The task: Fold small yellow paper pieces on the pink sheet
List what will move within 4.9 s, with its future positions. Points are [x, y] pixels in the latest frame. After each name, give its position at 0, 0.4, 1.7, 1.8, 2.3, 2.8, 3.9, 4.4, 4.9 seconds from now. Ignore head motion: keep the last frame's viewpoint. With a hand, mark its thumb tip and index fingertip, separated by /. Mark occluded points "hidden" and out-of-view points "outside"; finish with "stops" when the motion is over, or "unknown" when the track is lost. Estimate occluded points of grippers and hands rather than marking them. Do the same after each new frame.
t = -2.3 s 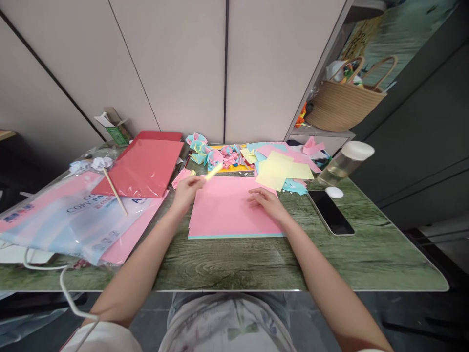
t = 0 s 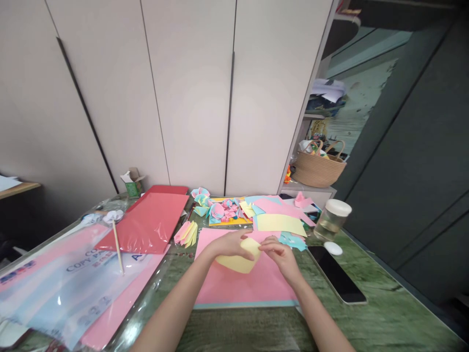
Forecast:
yellow paper sheet: [239, 257] [249, 237] [257, 244] [255, 246] [244, 252] [245, 254] [246, 257] stops
left hand: [251, 245]/[253, 235] [251, 227]/[250, 219] [251, 233]/[252, 230] [248, 234]/[249, 231] [239, 244]/[240, 240] stops
right hand: [265, 248]/[261, 250] [255, 246]/[254, 235] [263, 241]/[259, 238] [262, 241]/[259, 239] [253, 249]/[251, 251] [259, 245]/[256, 247] [261, 244]/[260, 237] stops

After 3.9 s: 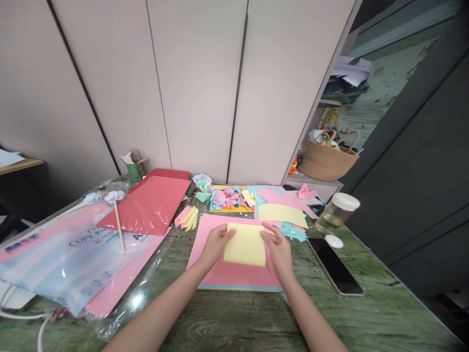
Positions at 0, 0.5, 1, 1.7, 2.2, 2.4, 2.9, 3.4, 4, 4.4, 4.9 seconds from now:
right hand: [262, 233]/[261, 225] [262, 233]/[261, 225] [262, 233]/[261, 225] [262, 233]/[262, 223] [261, 233]/[261, 224] [261, 233]/[260, 224] [253, 235]/[252, 231] [251, 238]/[253, 232] [256, 242]/[253, 234] [240, 276]/[228, 261] [267, 285]/[258, 279]

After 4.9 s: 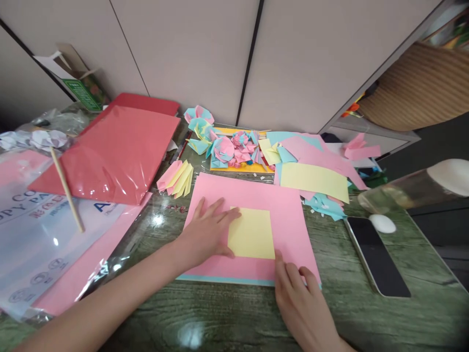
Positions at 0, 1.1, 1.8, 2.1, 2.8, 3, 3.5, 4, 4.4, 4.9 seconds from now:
yellow paper sheet: [251, 233] [253, 236] [254, 284] [242, 274] [239, 255] [232, 236] [253, 258] [249, 266] [260, 251] [266, 233]
left hand: [236, 257]/[241, 214] [232, 259]/[248, 236] [266, 238]/[259, 231] [256, 239]/[254, 231] [245, 220]/[244, 211] [234, 206]/[233, 198] [250, 227]/[250, 219] [253, 231]/[252, 222] [244, 222]/[244, 214] [231, 208]/[231, 201]
right hand: [286, 286]/[271, 268] [281, 271]/[274, 273] [267, 242]/[270, 257] [251, 242]/[254, 246] [261, 228]/[257, 218] [282, 221]/[275, 211] [263, 230]/[260, 226] [260, 236]/[258, 235] [269, 223]/[267, 217] [283, 213]/[279, 205]

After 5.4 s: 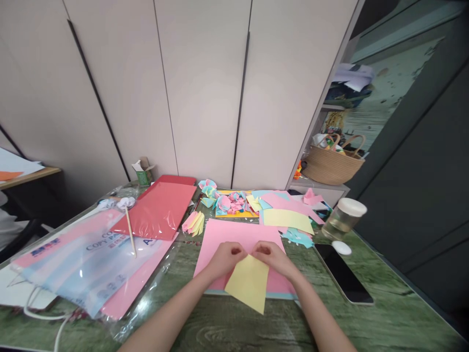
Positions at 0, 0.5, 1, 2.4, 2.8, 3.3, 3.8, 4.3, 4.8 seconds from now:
yellow paper sheet: [249, 283] [247, 274] [241, 254] [255, 270] [254, 265] [251, 288] [244, 266] [249, 278] [239, 266]
left hand: [247, 253]/[247, 250] [245, 246]/[245, 244] [233, 235]/[234, 233] [241, 242]/[241, 240] [236, 238]/[238, 237] [249, 253]/[249, 250] unknown
right hand: [252, 253]/[252, 254] [255, 250]/[253, 250] [263, 239]/[259, 237] [256, 246]/[254, 245] [257, 243]/[255, 241] [248, 254]/[246, 251] [261, 246]/[257, 242] [253, 249]/[250, 248] [258, 244]/[254, 242]

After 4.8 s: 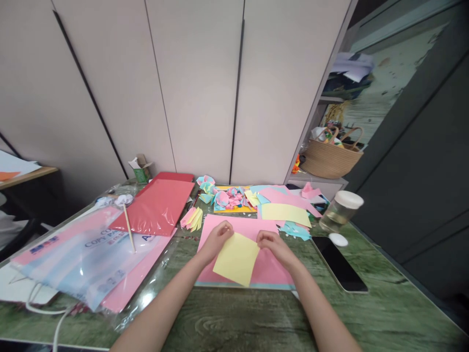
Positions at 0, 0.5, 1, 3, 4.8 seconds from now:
yellow paper sheet: [237, 259] [248, 260] [252, 278] [248, 258] [248, 253]
left hand: [235, 230]/[236, 228] [238, 235]/[240, 234] [246, 245]/[246, 242] [242, 240]/[244, 236] [240, 248]/[239, 236]
right hand: [255, 238]/[251, 236] [254, 239]/[251, 241] [247, 244]/[246, 245] [246, 241]/[238, 241] [254, 240]/[255, 234]

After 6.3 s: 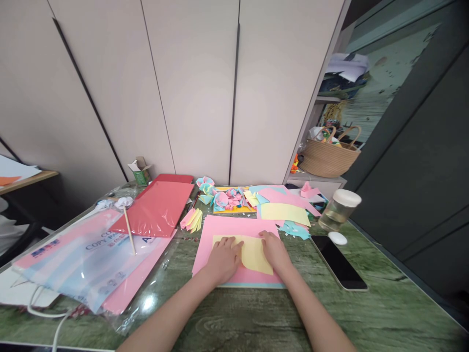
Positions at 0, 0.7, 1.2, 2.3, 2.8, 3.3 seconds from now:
yellow paper sheet: [243, 252] [243, 245] [229, 240] stops
left hand: [241, 257]/[242, 244] [243, 256]/[243, 240] [246, 259]/[244, 242] [251, 270]/[250, 247] [252, 271]/[250, 249] [253, 274]/[252, 250]

